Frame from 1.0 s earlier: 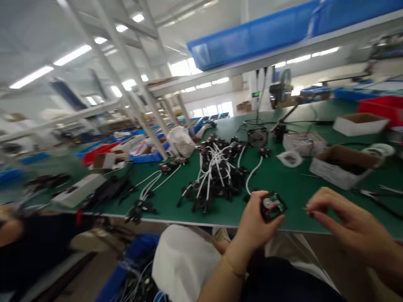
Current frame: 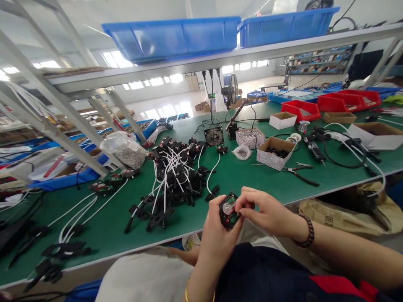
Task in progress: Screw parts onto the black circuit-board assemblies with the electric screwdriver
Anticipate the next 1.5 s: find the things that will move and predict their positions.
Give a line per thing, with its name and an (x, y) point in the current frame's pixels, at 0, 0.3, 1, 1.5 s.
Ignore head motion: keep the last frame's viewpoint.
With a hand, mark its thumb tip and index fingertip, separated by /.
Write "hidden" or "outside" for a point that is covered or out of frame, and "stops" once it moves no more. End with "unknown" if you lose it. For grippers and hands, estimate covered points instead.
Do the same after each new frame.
black circuit-board assembly with white cable: (229, 211) (229, 210) (228, 210) (241, 191)
left hand: (238, 214)/(225, 199) (238, 212)/(225, 199) (238, 213)/(228, 202) (235, 230)/(225, 204)
right hand: (239, 210)/(238, 214) (240, 210)/(236, 213) (243, 221)/(233, 210) (248, 200)/(245, 186)

